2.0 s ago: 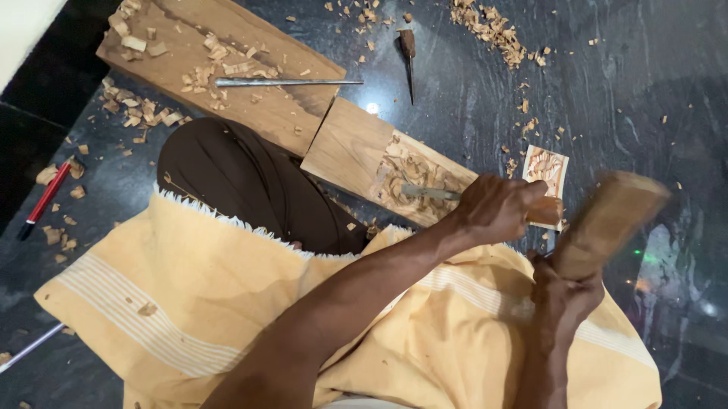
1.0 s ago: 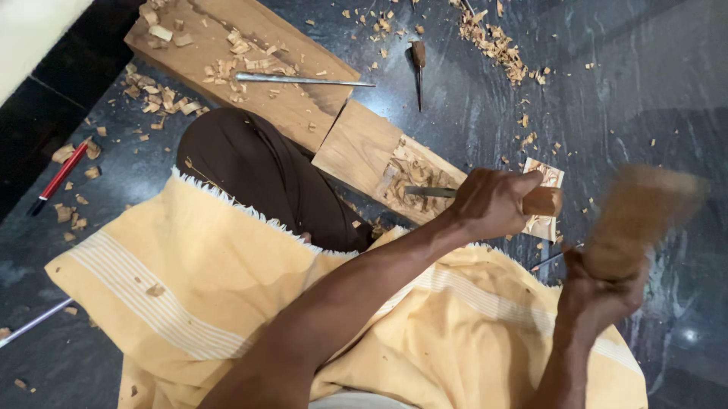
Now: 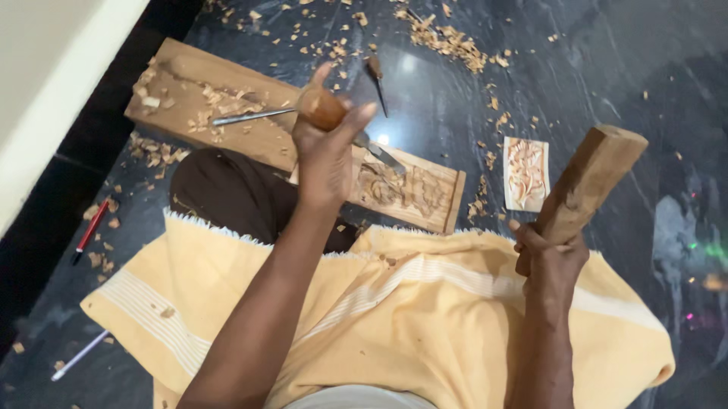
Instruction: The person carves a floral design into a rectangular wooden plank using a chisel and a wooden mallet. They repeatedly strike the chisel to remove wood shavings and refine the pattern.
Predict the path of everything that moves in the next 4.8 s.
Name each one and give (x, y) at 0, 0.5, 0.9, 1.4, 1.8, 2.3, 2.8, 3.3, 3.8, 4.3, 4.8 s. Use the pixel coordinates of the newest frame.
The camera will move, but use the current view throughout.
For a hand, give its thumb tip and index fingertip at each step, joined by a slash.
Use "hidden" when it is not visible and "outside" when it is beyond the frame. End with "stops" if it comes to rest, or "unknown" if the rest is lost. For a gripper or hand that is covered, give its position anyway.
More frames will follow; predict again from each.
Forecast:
wooden-handled flat chisel: (350, 132) (353, 156) (357, 156) (373, 164) (414, 168) (359, 149) (368, 151) (385, 163) (398, 174) (406, 178) (386, 146)
wooden block mallet: (580, 193) (590, 196) (594, 198) (594, 196) (523, 154) (526, 175) (559, 176) (452, 149) (476, 153) (466, 218) (526, 189)
left hand: (370, 107)/(330, 66) (381, 148)/(371, 132) (383, 150)/(371, 137) (407, 164)/(397, 150) (439, 170)/(427, 161) (376, 134)/(359, 119) (398, 152)/(386, 137) (417, 162)/(412, 152) (425, 176)/(414, 172) (422, 196)/(418, 176) (414, 147)/(406, 138)
right hand: (518, 224)/(540, 218) (522, 224)/(548, 220) (524, 224)/(552, 219) (524, 223)/(549, 217) (516, 181)/(564, 163) (499, 214)/(541, 205) (519, 214)/(555, 210) (510, 178)/(522, 159) (520, 183)/(551, 157) (530, 216)/(546, 204) (553, 221)/(583, 215)

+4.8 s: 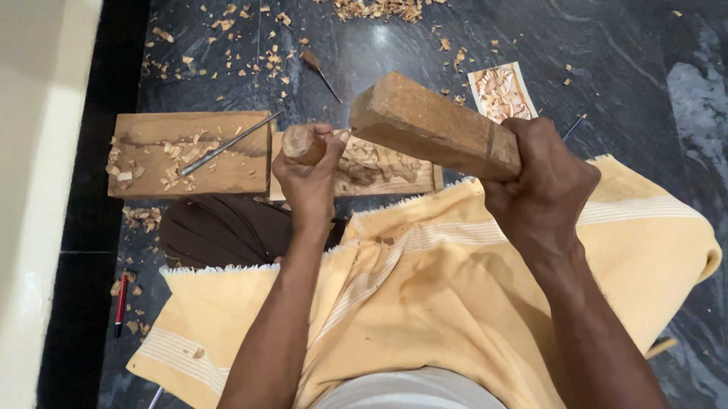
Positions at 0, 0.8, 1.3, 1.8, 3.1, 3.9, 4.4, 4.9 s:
wooden-handled flat chisel: (312, 147) (331, 143) (369, 176) (341, 169) (433, 154) (424, 155) (420, 148) (415, 144)
wooden block mallet: (441, 134) (455, 126) (409, 142) (439, 141) (546, 123) (574, 132) (562, 122) (522, 100)
left hand: (339, 136)/(327, 131) (360, 141)/(349, 129) (389, 172)/(378, 167) (366, 156)/(352, 141) (487, 149)/(464, 124) (472, 146)/(454, 132) (460, 136)/(443, 124) (446, 131)/(439, 117)
right hand: (486, 154)/(503, 138) (485, 151)/(526, 126) (472, 160)/(480, 131) (475, 169)/(486, 146) (494, 169)/(516, 157) (510, 162)/(541, 148) (503, 157)/(527, 145) (484, 146)/(519, 111)

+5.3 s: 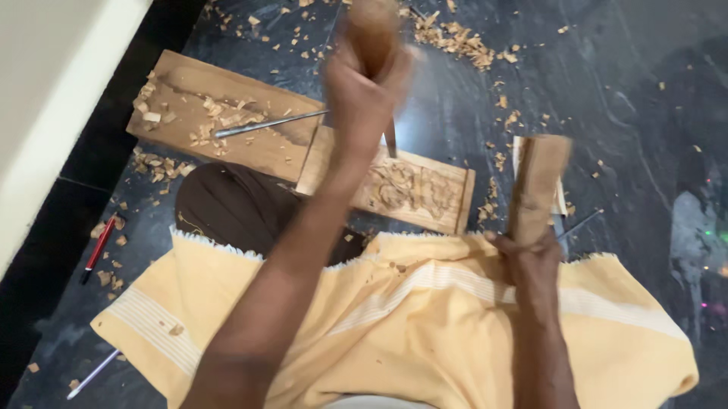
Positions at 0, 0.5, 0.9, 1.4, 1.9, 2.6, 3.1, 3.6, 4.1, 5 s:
wooden-handled flat chisel: (379, 68) (318, 127) (326, 137) (328, 131) (307, 133) (286, 139) (284, 139) (285, 138) (311, 144) (329, 140)
wooden block mallet: (537, 195) (488, 178) (487, 176) (495, 181) (485, 174) (480, 162) (481, 162) (484, 161) (519, 174) (495, 228)
left hand: (416, 58)/(399, 32) (336, 74)/(324, 78) (326, 86)/(315, 96) (303, 91)/(309, 88) (295, 96)/(293, 94) (262, 107)/(281, 117) (254, 110)/(277, 122) (255, 105)/(280, 119) (279, 107)/(288, 120) (288, 91)/(322, 106)
right hand: (492, 233)/(513, 228) (458, 205)/(472, 198) (461, 205)/(478, 200) (462, 204)/(474, 202) (464, 205)/(480, 196) (458, 194)/(477, 187) (461, 193)/(479, 187) (463, 193)/(482, 185) (488, 198)/(493, 193) (480, 241)/(475, 247)

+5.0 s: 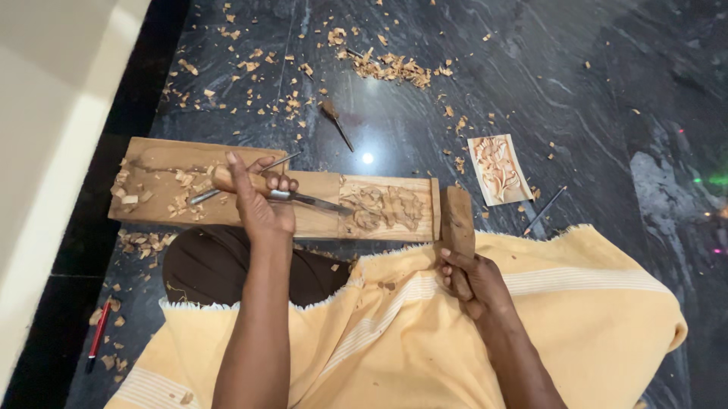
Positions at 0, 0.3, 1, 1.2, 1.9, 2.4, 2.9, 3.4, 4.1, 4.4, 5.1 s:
wooden-handled flat chisel: (280, 194) (280, 199) (287, 202) (280, 204) (310, 201) (311, 193) (310, 198) (307, 197) (308, 196) (309, 198) (271, 192)
wooden block mallet: (458, 236) (462, 234) (462, 239) (457, 227) (448, 222) (444, 217) (442, 216) (440, 217) (189, 95) (169, 98) (475, 195)
left hand: (230, 162)/(267, 166) (228, 166)/(266, 173) (260, 174)/(265, 167) (257, 178)/(261, 172) (299, 170)/(292, 168) (289, 162)/(295, 166) (290, 159)/(298, 164) (292, 159)/(297, 166) (305, 165)/(304, 166) (302, 165)/(302, 168) (251, 163)/(246, 158)
right hand: (448, 253)/(445, 259) (441, 256)/(441, 259) (445, 260)/(446, 260) (449, 249)/(449, 242) (446, 233)/(448, 246) (446, 233)/(448, 246) (443, 235)/(446, 245) (441, 236)/(445, 244) (305, 108)/(295, 64) (263, 108)/(257, 68) (471, 221)/(499, 225)

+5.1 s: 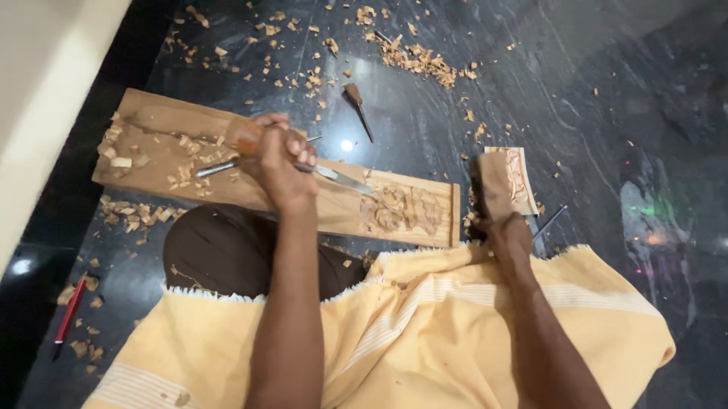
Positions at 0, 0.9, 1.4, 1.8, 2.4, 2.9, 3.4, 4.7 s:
wooden-handled flat chisel: (298, 162) (266, 148) (265, 158) (276, 152) (362, 125) (463, 200) (455, 202) (451, 195)
wooden block mallet: (495, 197) (506, 205) (506, 205) (506, 205) (510, 210) (504, 195) (506, 187) (620, 218)
carved wooden plank: (381, 207) (423, 178) (410, 180) (391, 198) (384, 206) stops
left hand: (281, 126)/(277, 120) (234, 113)/(234, 107) (233, 119)/(230, 113) (252, 113)/(243, 106) (404, 97)/(377, 82) (514, 235)/(507, 200) (506, 228)/(494, 203) (486, 204)/(491, 193)
right hand: (474, 221)/(497, 228) (422, 192)/(461, 158) (447, 201)/(441, 121) (416, 241)/(439, 186) (484, 231)/(504, 218) (485, 236)/(481, 239) (485, 234)/(479, 240) (547, 249)/(562, 258)

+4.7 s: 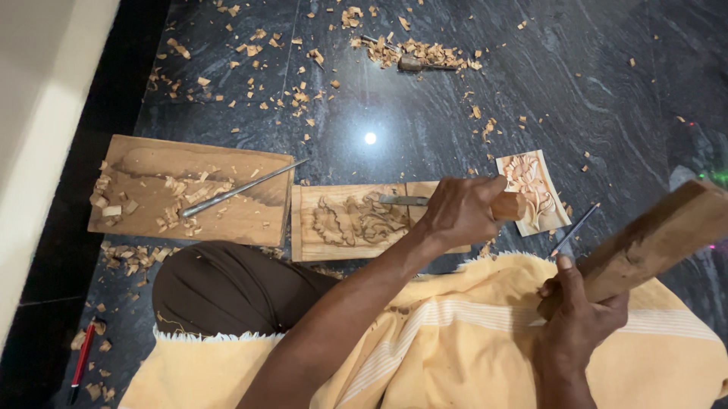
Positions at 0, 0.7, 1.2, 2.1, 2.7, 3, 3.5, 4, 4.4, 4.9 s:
wooden-handled flat chisel: (453, 203) (454, 204) (454, 199) (453, 193) (453, 194) (451, 192) (450, 191) (446, 189) stops
wooden block mallet: (637, 247) (603, 239) (580, 229) (585, 214) (558, 199) (589, 196) (539, 197) (549, 177) (543, 165) (573, 157)
left hand: (493, 210)/(496, 199) (495, 209)/(502, 197) (490, 196)/(498, 192) (497, 188)/(501, 180) (497, 189)/(497, 176) (493, 185)/(495, 176) (489, 183)/(490, 173) (486, 176)/(486, 166) (487, 176)/(484, 163) (488, 175)/(485, 158)
right hand: (564, 261)/(583, 270) (521, 265)/(537, 262) (512, 257)/(534, 253) (517, 246)/(532, 245) (525, 233)/(551, 221) (524, 229)/(540, 232) (532, 234)/(543, 229) (536, 220)/(562, 195) (545, 207)/(571, 180) (552, 198)/(562, 181)

